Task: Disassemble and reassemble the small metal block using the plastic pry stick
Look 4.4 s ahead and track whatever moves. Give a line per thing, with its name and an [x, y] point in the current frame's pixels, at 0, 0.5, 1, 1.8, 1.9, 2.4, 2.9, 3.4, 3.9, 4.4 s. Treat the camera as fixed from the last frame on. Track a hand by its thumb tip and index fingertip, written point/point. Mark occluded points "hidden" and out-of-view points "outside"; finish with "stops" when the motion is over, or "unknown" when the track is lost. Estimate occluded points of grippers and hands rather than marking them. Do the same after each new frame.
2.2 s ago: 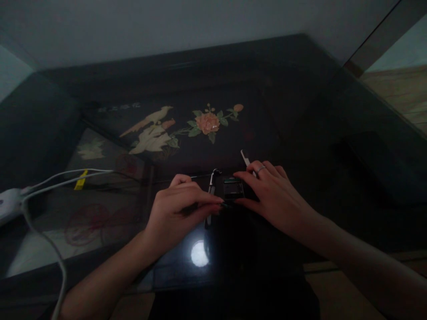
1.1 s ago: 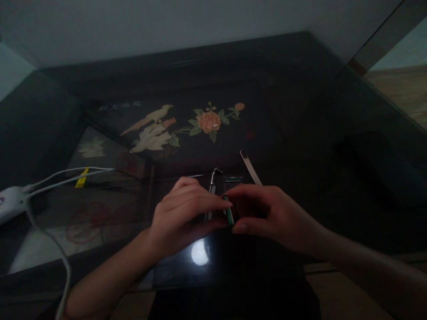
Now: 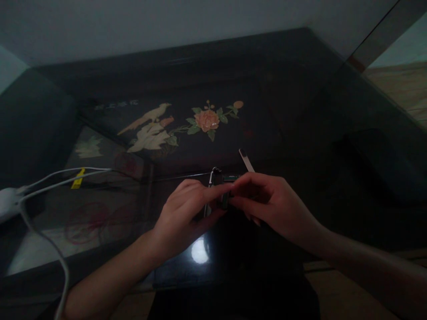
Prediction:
black and green razor cartridge: [225, 200] [227, 203] [229, 218] [228, 204] [228, 204] [226, 207] [227, 203] [228, 200] [229, 198] [230, 193]
silver razor handle: [210, 186] [210, 186] [210, 186] [210, 186] [210, 186] [210, 186] [210, 186] [210, 186] [210, 186] [210, 198]
left hand: [222, 206]/[232, 191] [225, 209]/[234, 193] [233, 234]/[237, 204] [233, 216]/[232, 200] [231, 215]/[232, 199] [230, 212]/[232, 198] [230, 211]/[230, 196] [222, 195]/[217, 199] [223, 199]/[216, 205] [210, 186]/[207, 192]
right hand: [225, 202]/[230, 197] [226, 206]/[227, 204] [229, 220]/[224, 224] [234, 202]/[224, 194] [233, 202]/[225, 193] [233, 205]/[225, 197] [232, 210]/[222, 202] [236, 203]/[227, 201] [232, 201]/[228, 194] [235, 191]/[229, 188]

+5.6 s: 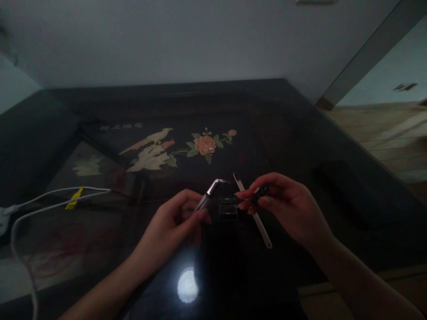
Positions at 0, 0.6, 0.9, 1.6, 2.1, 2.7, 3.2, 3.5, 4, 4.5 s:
black and green razor cartridge: [260, 193] [268, 221] [268, 222] [261, 224] [261, 225] [258, 224] [258, 223] [257, 223] [258, 225] [258, 226]
silver razor handle: [205, 199] [222, 231] [224, 237] [224, 239] [224, 237] stops
left hand: [209, 208]/[208, 208] [214, 239]/[219, 234] [216, 245]/[218, 239] [220, 249]/[216, 246] [221, 249]/[215, 247] [222, 247]/[212, 252] stops
right hand: [254, 199]/[253, 189] [267, 216]/[261, 206] [273, 222]/[258, 211] [264, 225]/[254, 218] [264, 223]/[255, 218] [262, 219]/[250, 216] [262, 218]/[248, 209] [261, 225]/[249, 211] [260, 224]/[249, 214] [255, 219]/[246, 213]

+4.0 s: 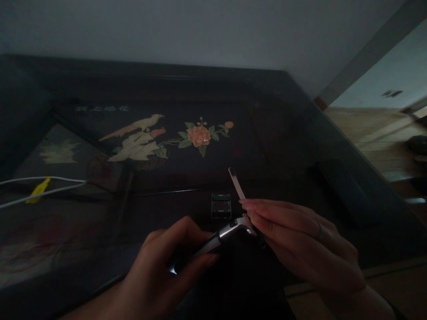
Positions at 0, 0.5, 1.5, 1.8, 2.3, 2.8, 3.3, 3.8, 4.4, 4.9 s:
black and green razor cartridge: [258, 232] [258, 234] [251, 226] [251, 229] [252, 231] [258, 240] [250, 225] [248, 214] [191, 177] [187, 187]
silver razor handle: [216, 240] [216, 239] [211, 231] [209, 231] [208, 234] [212, 244] [208, 229] [210, 223] [204, 218] [208, 219]
left hand: [213, 249]/[207, 257] [214, 252]/[206, 256] [202, 234]/[209, 230] [200, 232]/[208, 226] [203, 236]/[206, 233] [206, 246]/[211, 237] [203, 233]/[208, 231] [208, 232]/[212, 227] [209, 216]/[213, 213] [214, 220]/[217, 210]
right hand: [259, 229]/[249, 220] [254, 223]/[247, 219] [244, 262]/[243, 197] [239, 263]/[240, 207] [240, 269]/[242, 210] [250, 284]/[241, 215] [250, 258]/[239, 203] [244, 238]/[238, 199] [227, 223]/[227, 231] [221, 225]/[229, 232]

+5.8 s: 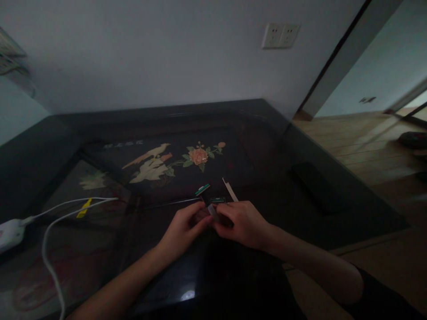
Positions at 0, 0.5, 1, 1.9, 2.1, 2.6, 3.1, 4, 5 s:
black and green razor cartridge: [202, 189] [266, 176] [265, 176] [260, 179] [261, 178] [260, 178] [259, 178] [264, 176] [263, 177]
silver razor handle: [212, 211] [272, 195] stops
white plastic pry stick: [234, 196] [234, 196] [236, 201] [241, 208] [243, 208] [254, 207] [266, 197] [270, 198] [273, 198]
left hand: [213, 217]/[215, 215] [228, 242]/[237, 239] [252, 232]/[256, 218] [241, 202]/[243, 203] [239, 204]/[247, 206] [257, 211]/[255, 213] [267, 204]/[264, 205] [269, 218]/[271, 208] [267, 215]/[271, 207]
right hand: [214, 223]/[219, 222] [274, 201]/[279, 208] [277, 200]/[277, 200] [275, 198]/[283, 206] [278, 197]/[284, 205] [277, 196]/[283, 204] [275, 198]/[281, 205] [277, 196]/[281, 204] [278, 194]/[282, 202]

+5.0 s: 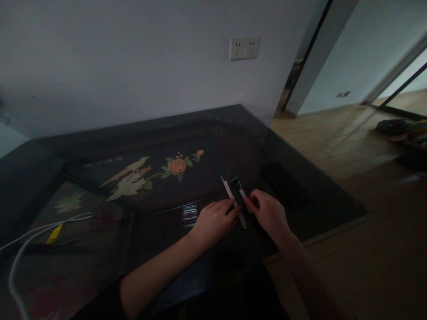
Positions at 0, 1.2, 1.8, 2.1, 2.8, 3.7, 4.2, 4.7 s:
white plastic pry stick: [234, 202] [203, 183] stops
clear plastic cartridge case: [189, 214] [189, 216] [182, 203] [180, 205] [184, 208] [186, 211] [188, 211] [187, 206]
black and green razor cartridge: [189, 208] [189, 209] [181, 198] [178, 198] [183, 198] stops
left hand: [235, 218]/[240, 209] [187, 229]/[188, 206] [181, 213]/[179, 195] [180, 214]/[175, 195] [182, 217]/[178, 197] [184, 219]/[182, 198] [186, 222]/[183, 196] [178, 204]/[183, 198]
right hand: [246, 196]/[251, 203] [193, 193]/[192, 196] [185, 207]/[182, 192] [181, 214]/[179, 192] [190, 201]/[185, 197] [190, 201]/[187, 202] [189, 202]/[185, 204] [188, 199]/[189, 201]

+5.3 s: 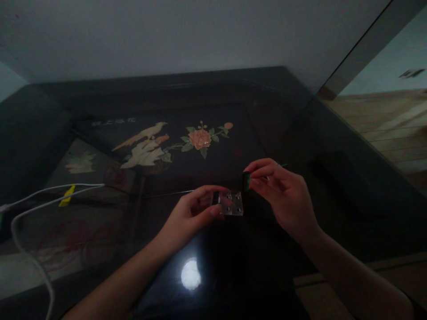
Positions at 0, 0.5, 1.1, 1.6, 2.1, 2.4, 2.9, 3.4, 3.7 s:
clear plastic cartridge case: [228, 204] [226, 230] [230, 243] [226, 241] [223, 230] [223, 229] [224, 208] [228, 202] [231, 199]
black and green razor cartridge: [246, 181] [240, 199] [230, 225] [228, 224] [222, 221] [221, 221] [224, 208] [225, 202] [228, 200]
left hand: [227, 207]/[228, 193] [216, 216]/[230, 215] [224, 233]/[236, 222] [220, 230]/[237, 222] [211, 220]/[231, 208] [212, 219]/[232, 209] [224, 224]/[225, 190] [230, 225]/[221, 189] [229, 218]/[224, 187]
right hand: [247, 180]/[248, 183] [239, 220]/[233, 222] [236, 232]/[232, 235] [235, 239]/[228, 233] [231, 242]/[223, 223] [231, 238]/[224, 223] [229, 231]/[225, 189] [229, 220]/[229, 186] [229, 215]/[227, 184]

